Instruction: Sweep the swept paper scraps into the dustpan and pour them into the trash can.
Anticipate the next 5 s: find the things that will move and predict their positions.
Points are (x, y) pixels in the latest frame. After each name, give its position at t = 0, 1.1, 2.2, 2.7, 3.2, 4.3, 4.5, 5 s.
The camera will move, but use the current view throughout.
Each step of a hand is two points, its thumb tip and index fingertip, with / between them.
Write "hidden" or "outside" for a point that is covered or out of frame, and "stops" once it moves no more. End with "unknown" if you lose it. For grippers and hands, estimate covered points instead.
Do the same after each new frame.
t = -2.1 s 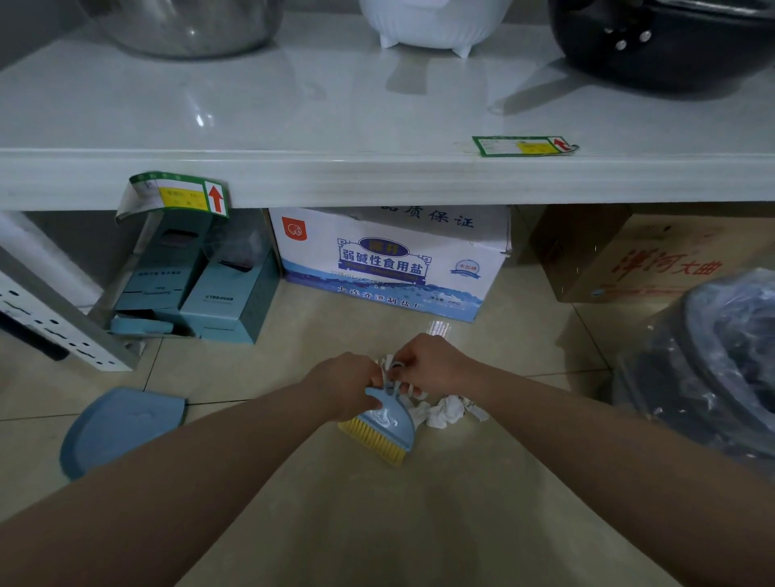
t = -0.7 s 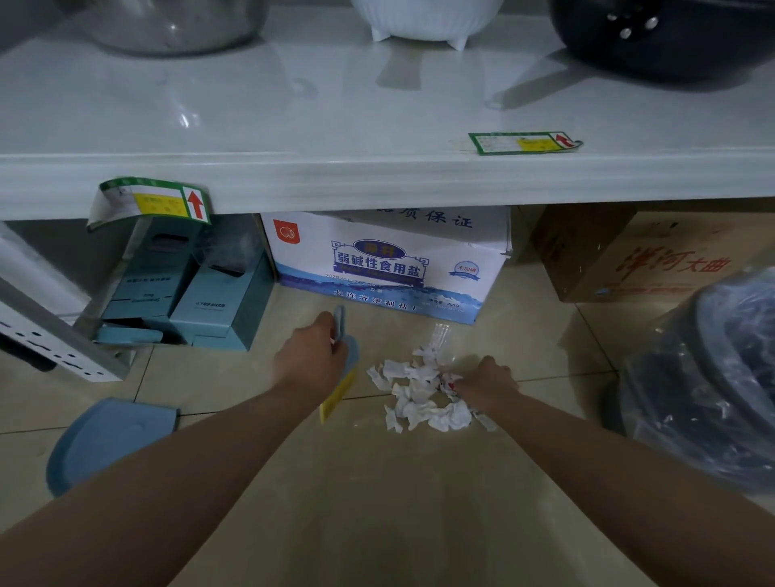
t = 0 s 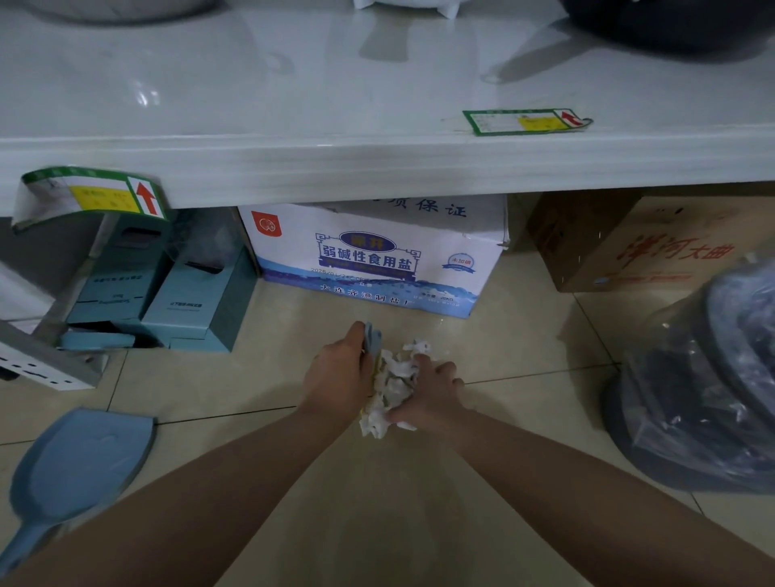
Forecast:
small blue brush with yellow bristles: (373, 349) (387, 334) outside outside outside (416, 293) (392, 308) (401, 330)
large bunch of white paper scraps: (392, 385) (400, 379) hidden hidden outside stops
left hand: (373, 342)/(367, 347) (387, 342)/(382, 342) outside outside outside (398, 292)/(398, 286) (379, 302)/(381, 292) (388, 314)/(389, 312)
right hand: (382, 416)/(412, 359) (392, 390)/(390, 360) (747, 323)/(747, 307) outside outside (527, 342)/(527, 325) (493, 368)/(492, 355) (468, 398)/(470, 403)

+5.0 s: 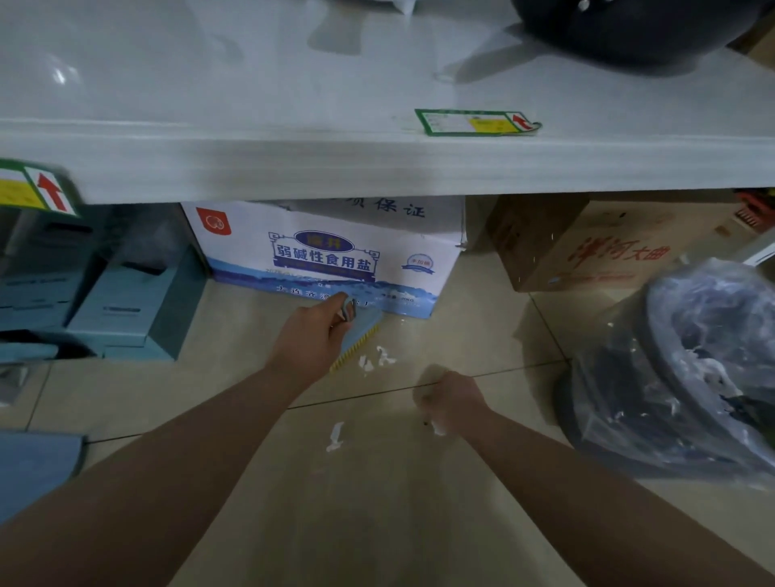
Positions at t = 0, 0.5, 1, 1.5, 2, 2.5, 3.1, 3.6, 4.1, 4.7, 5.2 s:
small blue brush with yellow bristles: (360, 333) (362, 349) (318, 359) (319, 381) (317, 390) (346, 371) (518, 396) (438, 378) (376, 370) (362, 372) (359, 430)
small bunch of white paper scraps: (377, 359) (382, 376) (352, 391) (342, 431) (356, 420) (404, 392) (579, 375) hidden hidden hidden hidden
left hand: (346, 317)/(346, 315) (356, 328)/(355, 321) (307, 338)/(308, 337) (312, 365)/(310, 360) (313, 367)/(311, 365) (334, 342)/(335, 340) (509, 366)/(504, 365) (434, 350)/(433, 353) (374, 338)/(367, 343) (361, 335)/(358, 337) (347, 397)/(365, 387)
right hand: (428, 399)/(430, 404) (388, 394)/(404, 362) (326, 441)/(351, 382) (349, 429)/(343, 424) (369, 413)/(357, 418) (409, 386)/(405, 385) (598, 369)/(584, 369) (759, 349)/(731, 328) (719, 319)/(721, 346) (676, 289)/(692, 250) (386, 420)/(380, 346)

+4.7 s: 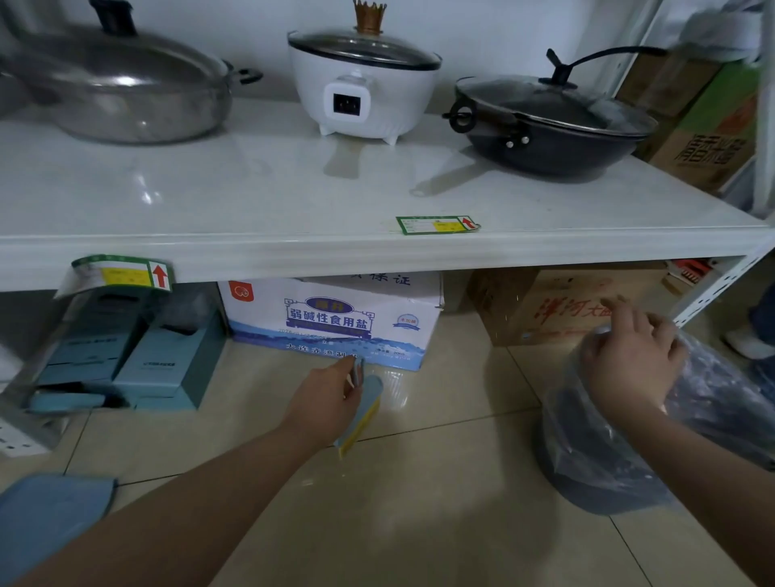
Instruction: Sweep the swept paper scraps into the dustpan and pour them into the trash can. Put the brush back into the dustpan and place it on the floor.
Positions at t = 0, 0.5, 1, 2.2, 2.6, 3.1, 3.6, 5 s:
small blue brush with yellow bristles: (361, 409) (358, 461) (342, 472) (327, 432) (300, 456) (294, 464) (298, 463) (317, 439)
blue plastic dustpan: (46, 518) (46, 518) (46, 518) (46, 518) (46, 518) (46, 518) (46, 518) (200, 500)
left hand: (359, 378)/(357, 380) (348, 432)/(363, 423) (343, 450)/(347, 430) (310, 439)/(305, 433) (287, 439)/(285, 428) (262, 447)/(270, 430) (261, 447)/(287, 429) (245, 453)/(247, 449)
right hand: (596, 336)/(604, 306) (381, 450)/(375, 389) (350, 438)/(368, 433) (355, 398)/(358, 413) (358, 411)/(362, 403) (367, 416)/(364, 418) (341, 416)/(341, 406) (363, 392)/(357, 399)

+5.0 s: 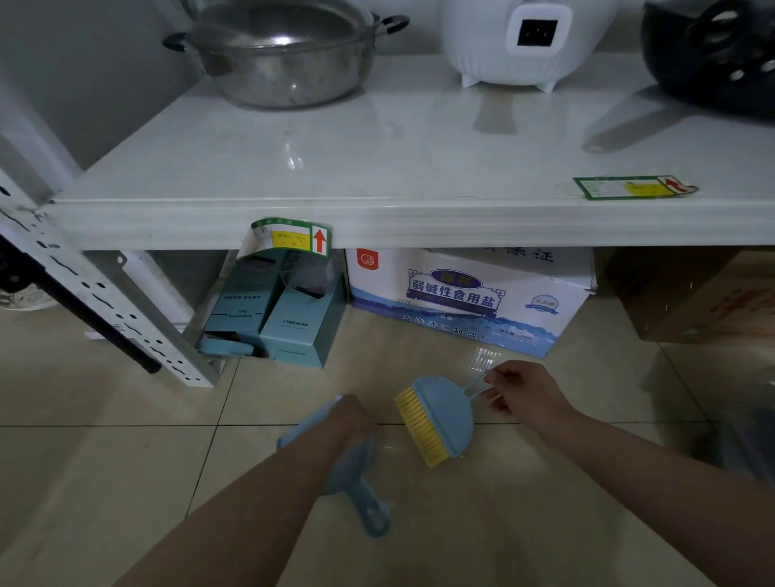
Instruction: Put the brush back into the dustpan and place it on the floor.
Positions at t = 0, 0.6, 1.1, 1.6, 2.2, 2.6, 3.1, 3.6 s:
small blue brush with yellow bristles: (441, 416) (409, 404) (396, 432) (401, 443) (403, 442) (405, 440) (405, 436) (418, 423)
blue plastic dustpan: (337, 456) (380, 443) (390, 433) (395, 438) (399, 440) (400, 438) (403, 437) (418, 428)
left hand: (370, 417)/(371, 414) (340, 448)/(337, 472) (342, 458)/(342, 462) (338, 453)/(341, 458) (343, 451)/(345, 453) (348, 450)/(347, 455) (349, 442)/(349, 452) (378, 448)/(375, 456)
right hand: (492, 376)/(485, 382) (448, 429)/(440, 423) (477, 485)/(450, 479) (498, 506)/(464, 498) (490, 535)/(463, 524) (506, 545)/(466, 522) (484, 533)/(471, 525) (457, 516)/(454, 499)

